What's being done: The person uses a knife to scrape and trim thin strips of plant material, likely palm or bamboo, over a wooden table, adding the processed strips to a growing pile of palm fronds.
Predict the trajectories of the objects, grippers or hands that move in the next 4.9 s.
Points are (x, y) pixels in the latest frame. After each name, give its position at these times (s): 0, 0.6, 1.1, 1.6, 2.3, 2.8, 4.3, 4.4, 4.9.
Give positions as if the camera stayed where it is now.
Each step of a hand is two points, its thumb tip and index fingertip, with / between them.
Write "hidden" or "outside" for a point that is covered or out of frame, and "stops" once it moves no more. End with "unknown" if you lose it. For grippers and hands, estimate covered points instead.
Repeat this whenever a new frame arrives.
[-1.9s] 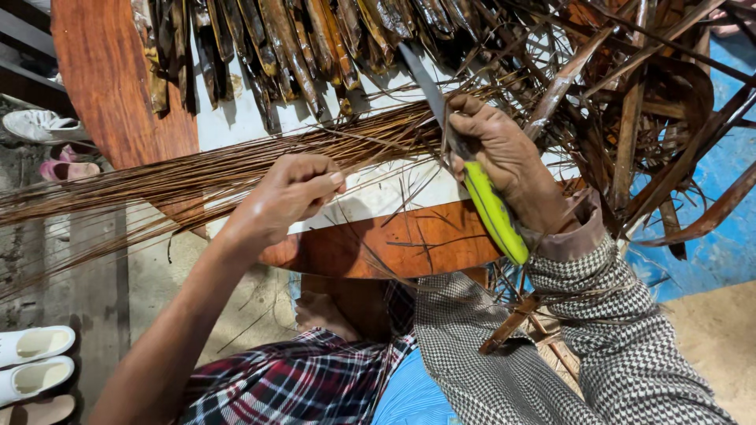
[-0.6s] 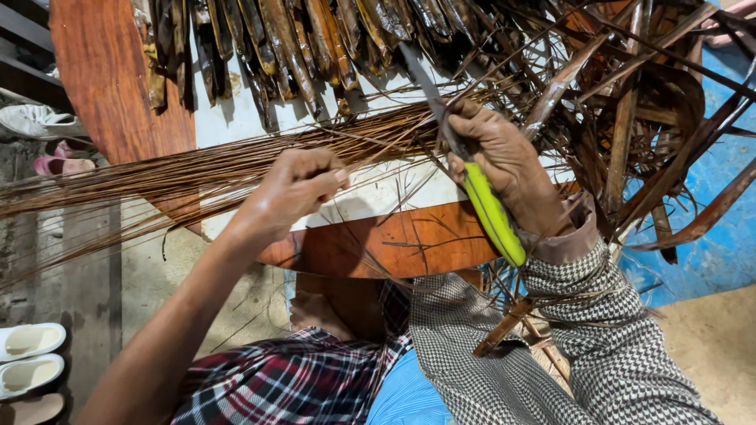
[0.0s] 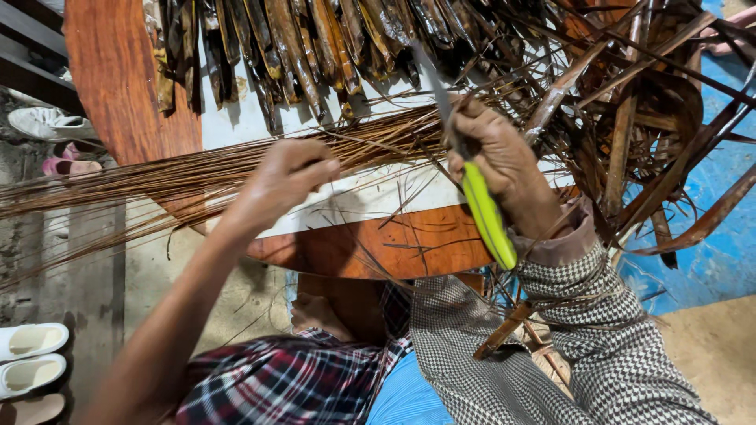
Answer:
knife with lime-green handle: (463, 159) (453, 169) (462, 159) (455, 171) (461, 164) (457, 166) (452, 173) (450, 174) (461, 167)
thin palm rib strip: (352, 163) (376, 154) (347, 159) (402, 144) (331, 165) (409, 127) (379, 143) (394, 142) (371, 156)
left hand: (339, 165)/(337, 174) (369, 165)/(368, 168) (334, 175)/(335, 173) (376, 152)/(390, 153) (309, 179)/(315, 177) (403, 141)/(403, 140) (355, 146)/(362, 153) (376, 142)/(377, 146) (354, 168)/(355, 170)
right hand: (456, 118)/(451, 108) (438, 132)/(433, 122) (452, 119)/(449, 107) (439, 134)/(431, 122) (449, 126)/(444, 119) (442, 128)/(435, 123) (435, 133)/(434, 115) (432, 138)/(427, 120) (445, 130)/(439, 117)

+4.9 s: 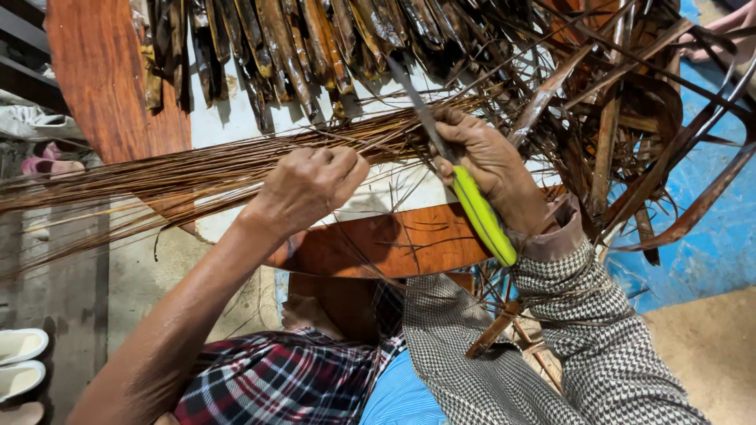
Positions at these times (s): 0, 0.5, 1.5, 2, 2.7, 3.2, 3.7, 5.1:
knife with lime-green handle: (454, 164) (461, 158) (458, 151) (455, 143) (465, 141) (467, 138) (465, 133) (446, 139)
thin palm rib strip: (364, 153) (260, 189) (402, 107) (411, 95) (409, 120) (411, 110) (407, 107) (369, 87)
left hand: (347, 165)/(349, 167) (267, 213)/(252, 198) (407, 110)/(407, 107) (415, 123)/(401, 128) (402, 121)/(410, 132) (393, 135)/(409, 117) (393, 130)/(399, 128) (361, 96)/(369, 90)
right hand: (437, 127)/(432, 115) (450, 122)/(445, 111) (449, 112)/(447, 105) (451, 109)/(454, 90) (461, 119)/(462, 92) (463, 109)/(463, 92) (461, 107)/(459, 85) (449, 108)/(452, 94)

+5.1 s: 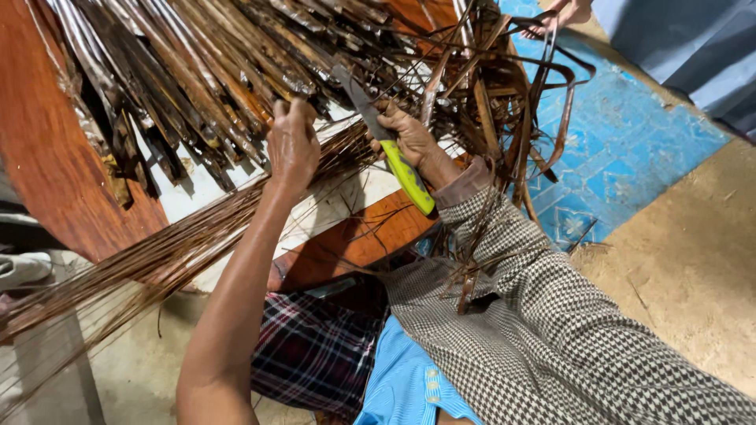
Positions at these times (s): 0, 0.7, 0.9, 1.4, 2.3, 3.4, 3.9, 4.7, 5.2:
knife with lime-green handle: (384, 141) (379, 146) (378, 153) (379, 162) stops
thin palm rib strip: (310, 120) (321, 132) (318, 134) (333, 147) (326, 168) (334, 151) (330, 166) (275, 243) (344, 160)
left hand: (305, 129)/(310, 122) (313, 148)/(312, 147) (306, 152)/(306, 152) (317, 169)/(321, 169) (305, 193)/(315, 195) (333, 168)/(338, 170) (329, 184)/(336, 184) (265, 260)/(268, 257) (343, 175)/(347, 173)
right hand: (377, 117)/(375, 106) (374, 128)/(369, 113) (374, 136)/(369, 121) (370, 146)/(364, 135) (371, 145)/(371, 140) (365, 150)/(357, 142) (369, 149)/(362, 142) stops

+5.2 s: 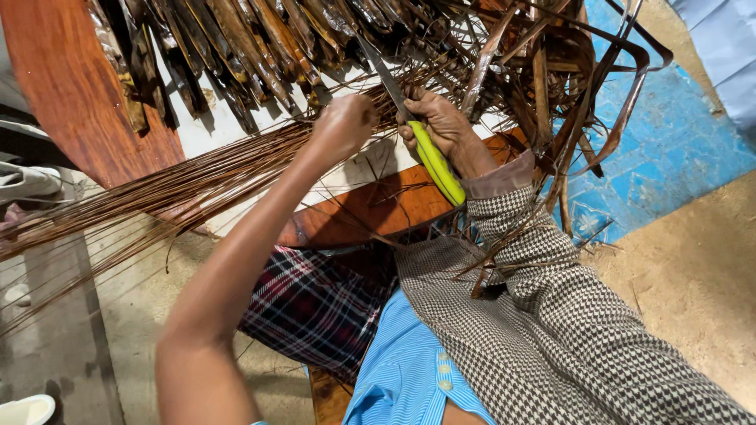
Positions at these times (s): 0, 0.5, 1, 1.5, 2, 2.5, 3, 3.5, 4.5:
thin palm rib strip: (373, 112) (379, 106) (362, 125) (360, 116) (393, 98) (377, 112) (395, 98) (384, 110) (370, 106)
left hand: (370, 129)/(374, 127) (378, 121)/(380, 123) (352, 145)/(357, 144) (346, 135)/(350, 136) (379, 113)/(383, 107) (355, 130)/(363, 126) (381, 109)/(386, 97) (364, 125)/(372, 126) (358, 126)/(363, 125)

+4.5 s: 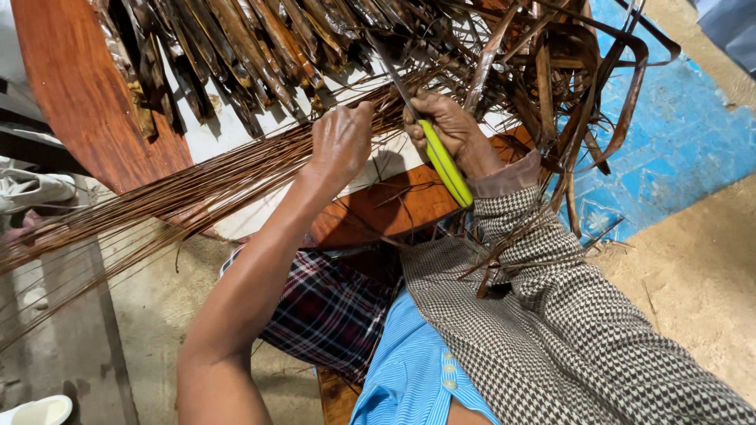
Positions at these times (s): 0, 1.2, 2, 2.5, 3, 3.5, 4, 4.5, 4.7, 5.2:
thin palm rib strip: (371, 109) (327, 108) (381, 103) (384, 118) (378, 126) (381, 118) (388, 107) (382, 120) (368, 106) (387, 106)
left hand: (359, 129)/(364, 127) (327, 129)/(322, 126) (380, 117)/(381, 111) (382, 132)/(385, 133) (376, 140)/(375, 145) (378, 123)/(373, 127) (391, 121)/(390, 124) (382, 129)/(384, 135) (369, 112)/(370, 117) (389, 113)/(389, 111)
right hand: (412, 100)/(409, 98) (419, 96)/(414, 93) (404, 111)/(396, 100) (411, 105)/(405, 94) (406, 103)/(403, 98) (408, 104)/(402, 96) (403, 108)/(397, 94) (417, 97)/(412, 88) (417, 98)/(408, 90) (406, 108)/(395, 89)

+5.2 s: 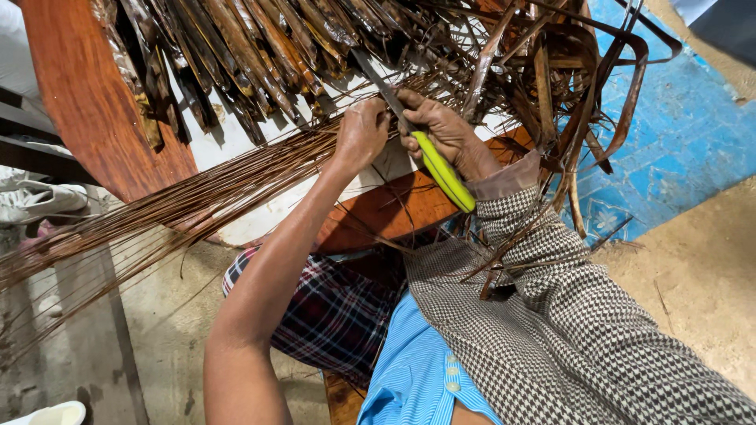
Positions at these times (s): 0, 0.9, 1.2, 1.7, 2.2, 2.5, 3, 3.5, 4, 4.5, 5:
knife with lime-green handle: (415, 132) (430, 113) (421, 129) stops
left hand: (389, 119)/(388, 117) (376, 136)/(381, 136) (375, 119)/(374, 117) (389, 124)/(391, 125) (391, 126)/(388, 123) (393, 125)/(391, 122) (391, 126)/(388, 122) (386, 119)/(385, 120) (383, 121)/(384, 119) (383, 122)/(381, 122) (382, 124)/(378, 124)
right hand: (404, 113)/(393, 95) (426, 95)/(421, 92) (411, 107)/(397, 92) (411, 110)/(399, 84) (414, 106)/(405, 84) (412, 105)/(404, 83) (403, 120)/(399, 83) (403, 128)/(400, 86) stops

